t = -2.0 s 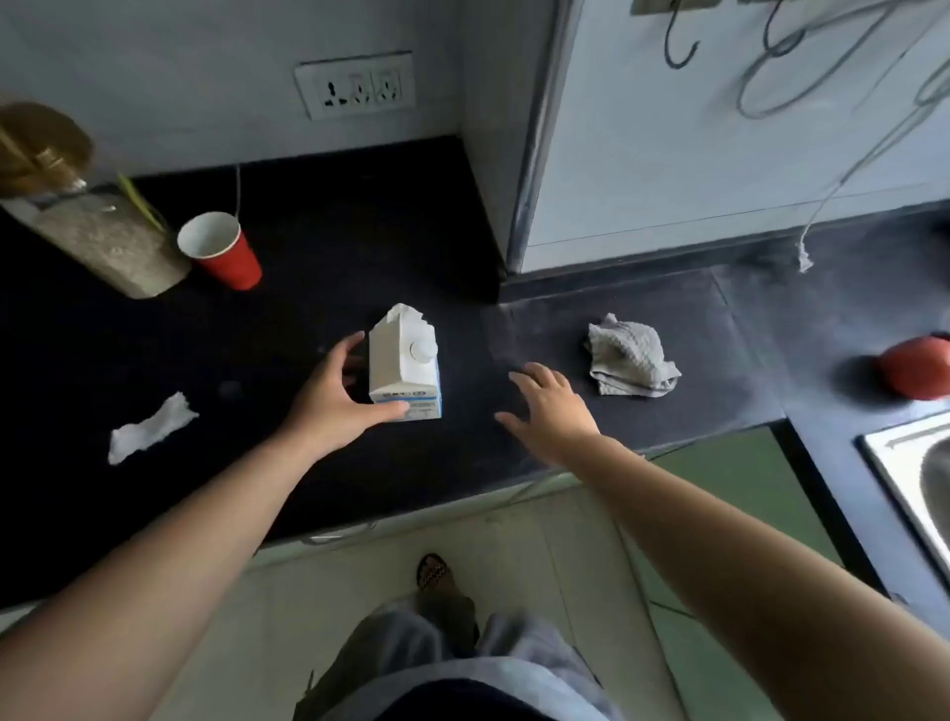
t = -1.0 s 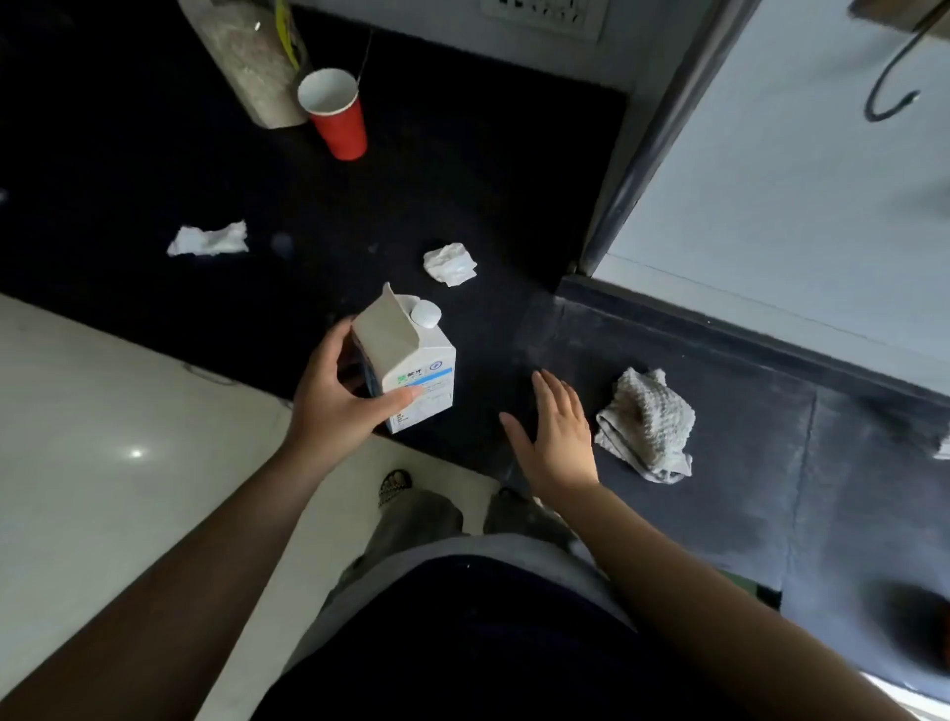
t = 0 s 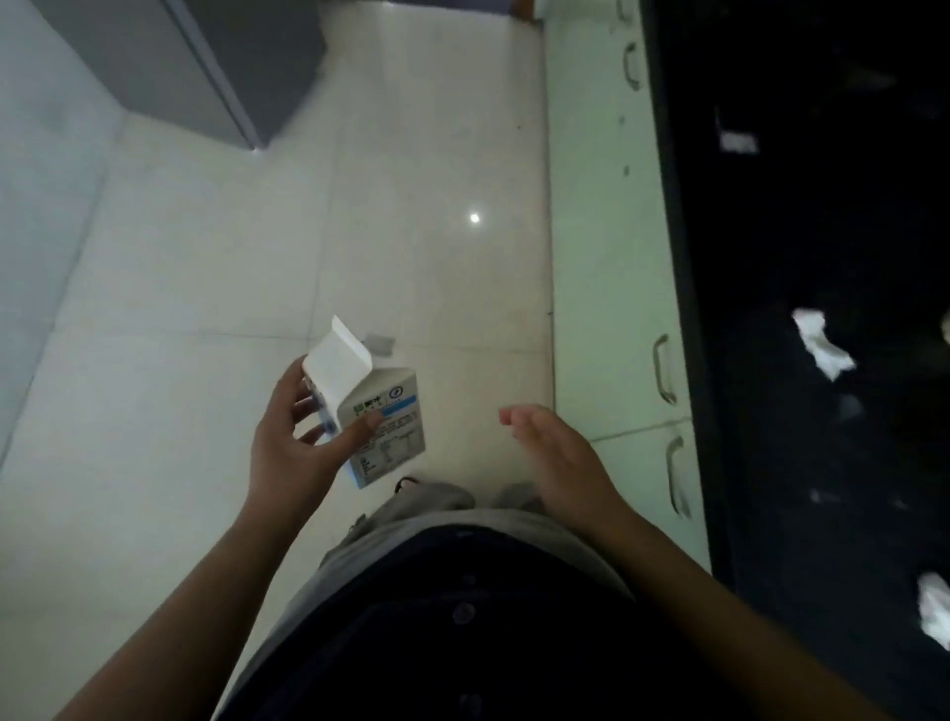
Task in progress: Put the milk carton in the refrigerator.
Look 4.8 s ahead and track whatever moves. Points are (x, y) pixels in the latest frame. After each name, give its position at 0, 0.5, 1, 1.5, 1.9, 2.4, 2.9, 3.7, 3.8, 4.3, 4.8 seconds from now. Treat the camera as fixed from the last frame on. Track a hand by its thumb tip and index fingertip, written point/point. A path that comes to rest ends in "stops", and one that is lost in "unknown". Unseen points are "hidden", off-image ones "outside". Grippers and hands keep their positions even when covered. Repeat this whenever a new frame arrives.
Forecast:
white and blue milk carton: (367, 406) (146, 307) (30, 52) outside outside outside outside outside outside outside outside
left hand: (376, 420)/(328, 356) (148, 304)/(102, 292) (32, 40)/outside outside outside outside outside outside outside outside outside
right hand: (514, 416)/(493, 416) (308, 254)/(305, 263) (145, 3)/(148, 23) outside outside outside outside outside outside outside outside

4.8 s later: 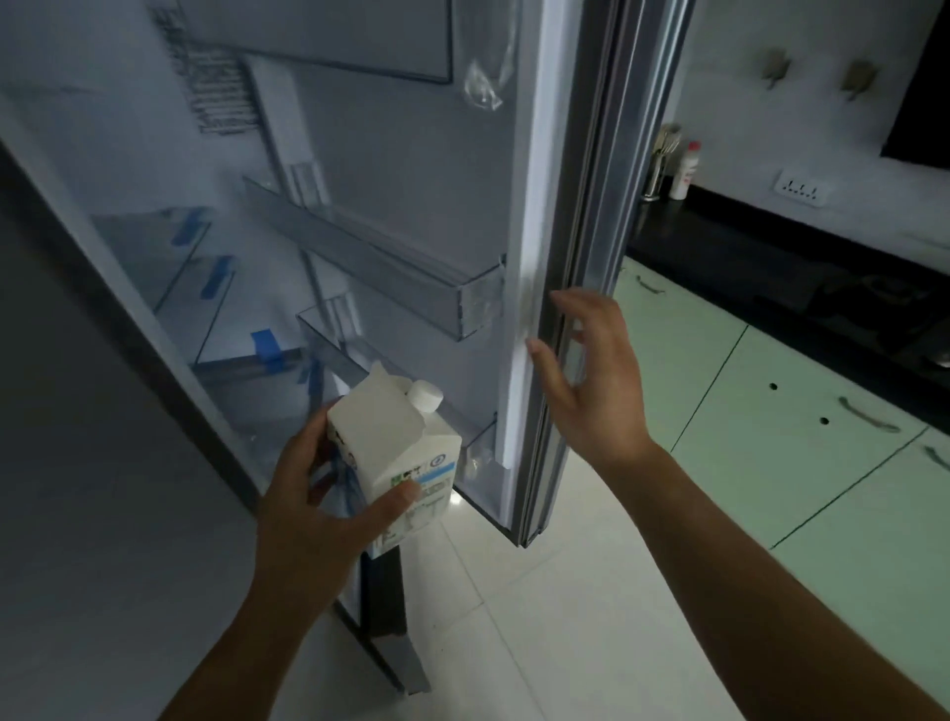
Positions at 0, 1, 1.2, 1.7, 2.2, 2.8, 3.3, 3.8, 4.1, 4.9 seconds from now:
white and blue milk carton: (395, 455) (447, 289) (455, 272) (408, 255) (218, 284) (97, 243) outside outside outside outside
gray refrigerator door: (460, 238) (489, 134) (487, 110) stops
left hand: (412, 502)/(356, 411) (466, 295)/(426, 253) (475, 274)/(439, 238) (432, 248)/(384, 221) (266, 263)/(152, 251) (154, 215)/(6, 204) (17, 244)/outside outside (47, 219)/outside (435, 193)/(428, 166)
right hand: (535, 337)/(555, 295) (560, 204)/(561, 184) (566, 191)/(565, 175) (514, 166)/(520, 152) (252, 247)/(234, 227) (146, 286)/(127, 285) (141, 276)/(123, 280) (139, 276)/(124, 281) (178, 238)/(163, 241) (503, 174)/(507, 164)

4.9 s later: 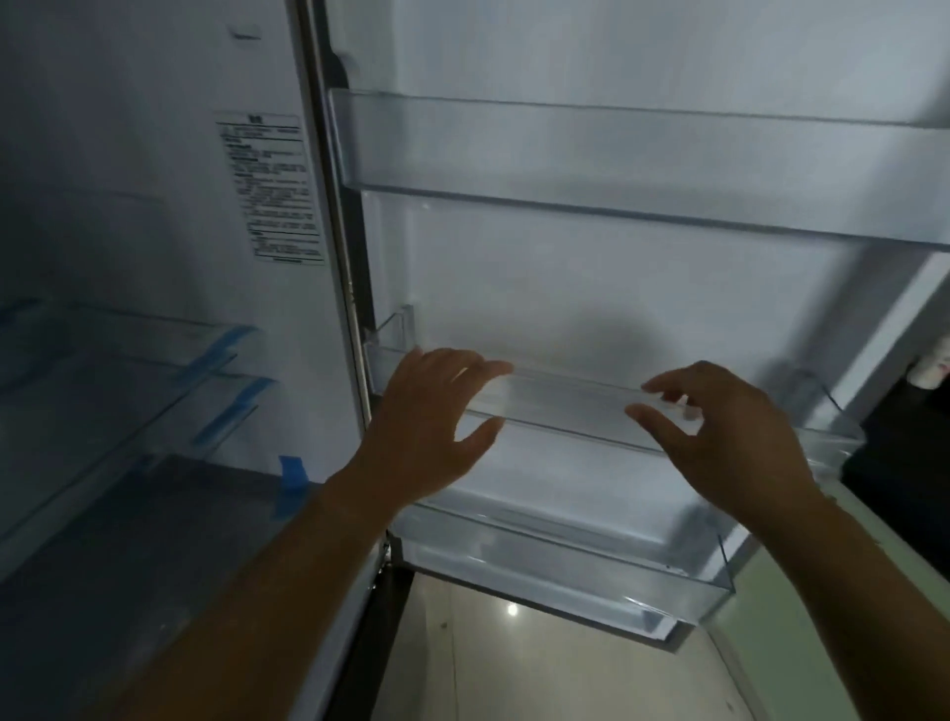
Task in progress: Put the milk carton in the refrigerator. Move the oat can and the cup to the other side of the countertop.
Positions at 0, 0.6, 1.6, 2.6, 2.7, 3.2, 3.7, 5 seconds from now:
gray refrigerator door: (609, 297) (609, 297) (624, 433) (150, 537) (68, 517) (35, 540) outside hidden
left hand: (500, 417)/(507, 365) (593, 533)/(600, 442) outside unknown
right hand: (629, 409)/(643, 389) (739, 529)/(730, 488) outside unknown

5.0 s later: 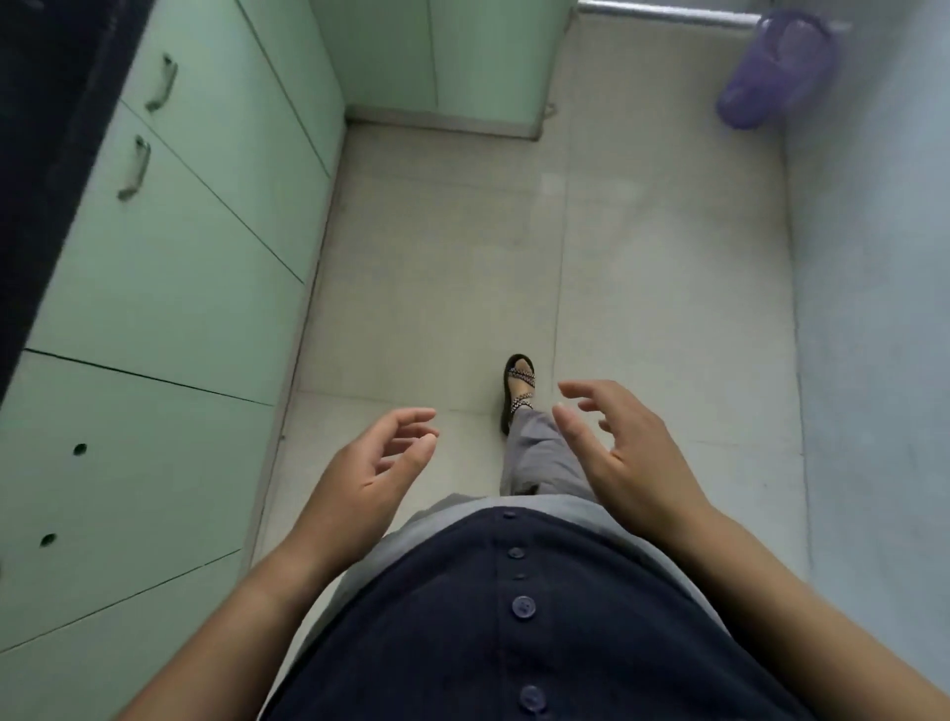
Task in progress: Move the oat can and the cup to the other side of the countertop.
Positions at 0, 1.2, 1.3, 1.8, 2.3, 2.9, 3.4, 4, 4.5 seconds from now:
left hand: (429, 444)/(443, 417) outside outside outside outside outside outside outside outside
right hand: (554, 404)/(551, 387) outside outside outside outside outside outside outside outside

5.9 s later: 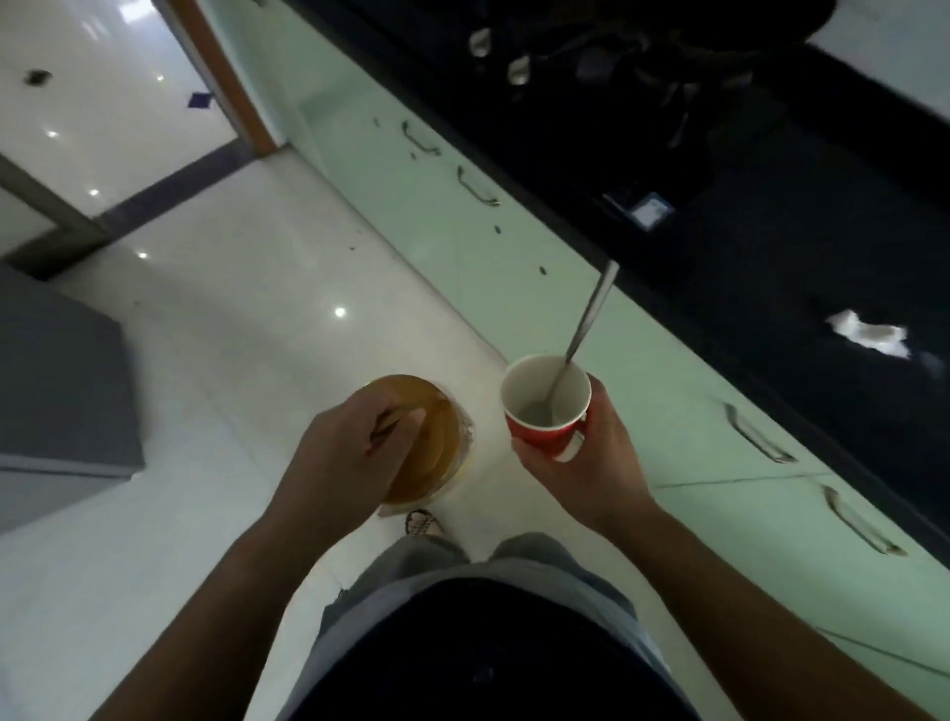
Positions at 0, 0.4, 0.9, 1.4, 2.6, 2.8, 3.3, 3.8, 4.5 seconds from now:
clear oat jar with gold lid: (414, 442) (243, 369) (225, 191) (180, 62) outside outside outside outside outside
red paper cup: (545, 403) (360, 283) (300, 57) outside outside outside outside outside outside
long metal spoon: (579, 336) (346, 216) outside outside outside outside outside outside outside
left hand: (417, 410)/(412, 430) (217, 317)/(216, 331) (190, 107)/(190, 128) outside outside outside outside outside outside
right hand: (510, 444)/(561, 367) (333, 327)/(361, 258) (285, 103)/(299, 38) (221, 17)/outside outside outside outside outside outside

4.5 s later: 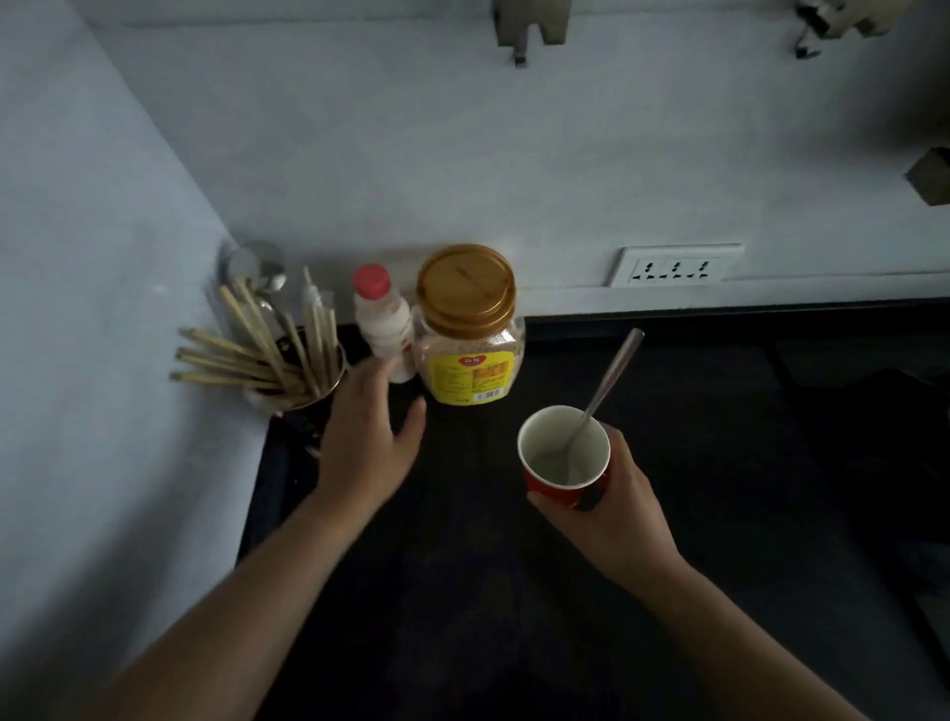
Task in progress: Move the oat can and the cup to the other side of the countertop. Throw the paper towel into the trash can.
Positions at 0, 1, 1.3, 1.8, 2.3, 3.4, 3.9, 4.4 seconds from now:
red paper cup: (564, 455) (420, 430) (422, 431) (420, 431) (420, 431) (420, 431) (420, 431) hidden
long metal spoon: (598, 398) (429, 385) (445, 397) (439, 388) (360, 289) hidden hidden hidden
left hand: (418, 401)/(398, 363) (389, 530)/(385, 492) (389, 529)/(385, 491) (389, 529)/(385, 491) (388, 531)/(385, 494) (391, 516)/(378, 484) outside outside
right hand: (531, 502)/(573, 421) (399, 466)/(422, 403) (410, 472)/(434, 405) (430, 378)/(427, 380) (357, 272)/(350, 259) (474, 480)/(486, 453) outside outside

